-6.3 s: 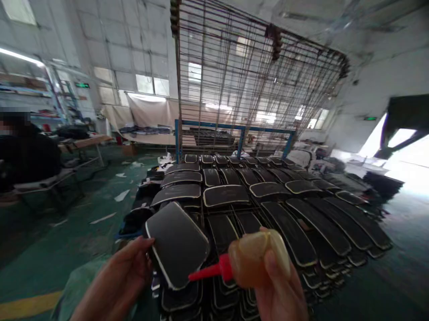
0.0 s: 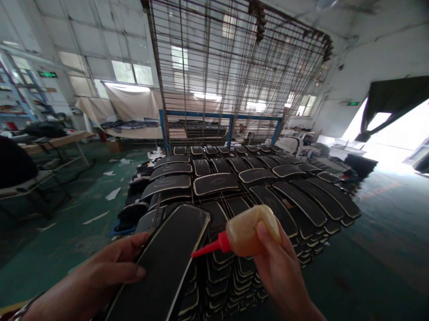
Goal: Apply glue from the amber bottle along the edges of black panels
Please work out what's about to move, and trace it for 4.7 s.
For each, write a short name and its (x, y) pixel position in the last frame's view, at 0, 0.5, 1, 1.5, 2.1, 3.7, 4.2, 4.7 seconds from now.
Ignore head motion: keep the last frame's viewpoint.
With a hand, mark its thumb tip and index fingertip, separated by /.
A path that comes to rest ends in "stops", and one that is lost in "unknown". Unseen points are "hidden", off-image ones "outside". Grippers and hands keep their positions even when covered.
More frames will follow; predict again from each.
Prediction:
amber glue bottle with red nozzle: (248, 232) (245, 249) (249, 271) (241, 217) (243, 210) hidden hidden (354, 249)
black rounded panel: (163, 267) (161, 270) (161, 254) (175, 250) (185, 254) (248, 219) stops
left hand: (148, 271)/(169, 241) (159, 255)/(176, 227) (158, 234)/(169, 215) (171, 240)/(175, 217) (178, 245)/(183, 220) (255, 213)/(252, 207) (250, 213)/(239, 208) (244, 242)/(236, 236)
right hand: (260, 221)/(261, 213) (259, 242)/(258, 216) (268, 268)/(266, 228) (251, 208)/(244, 204) (250, 206)/(256, 186) unknown

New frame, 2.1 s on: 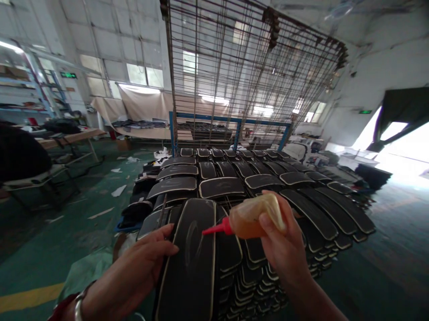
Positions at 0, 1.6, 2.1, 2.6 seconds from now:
amber glue bottle with red nozzle: (253, 218) hidden hidden (370, 269)
black rounded panel: (190, 259) (255, 227) stops
left hand: (185, 250)/(191, 224) (263, 222)/(260, 215) (258, 221)/(246, 214) (251, 251)/(243, 244)

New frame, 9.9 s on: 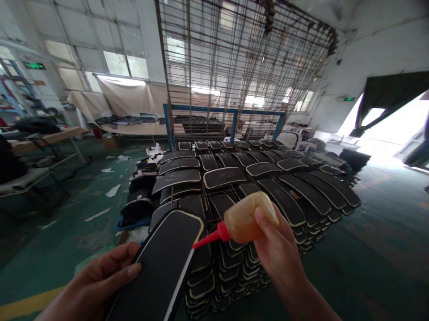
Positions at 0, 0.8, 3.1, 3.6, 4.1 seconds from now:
amber glue bottle with red nozzle: (247, 219) (227, 256) (244, 182) (219, 216) (142, 273)
black rounded panel: (158, 272) (141, 284) (89, 255) (95, 230) (132, 226)
left hand: (143, 267)/(142, 253) (148, 243)/(143, 239) (67, 280)/(47, 283) (92, 250)/(75, 252) (131, 255)/(143, 239)
right hand: (258, 208)/(256, 199) (237, 249)/(238, 215) (245, 176)/(244, 170) (228, 203)/(222, 199) (153, 246)/(145, 244)

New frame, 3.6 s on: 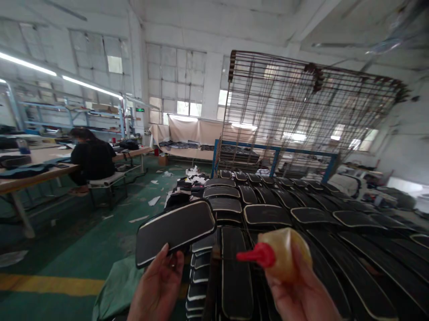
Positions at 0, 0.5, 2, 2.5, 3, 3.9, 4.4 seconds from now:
amber glue bottle with red nozzle: (282, 255) (215, 283) (286, 239) (284, 241) (276, 257) (267, 302) (254, 311)
black rounded panel: (176, 232) (200, 238) hidden hidden (195, 286) (187, 301) (181, 276)
left hand: (171, 248)/(165, 245) (201, 264)/(204, 253) unknown
right hand: (295, 244)/(281, 238) (227, 261)/(213, 258) (296, 232)/(292, 213) (296, 234)/(294, 225) (287, 247)/(285, 238) (281, 300)/(277, 262) (266, 309)/(263, 273)

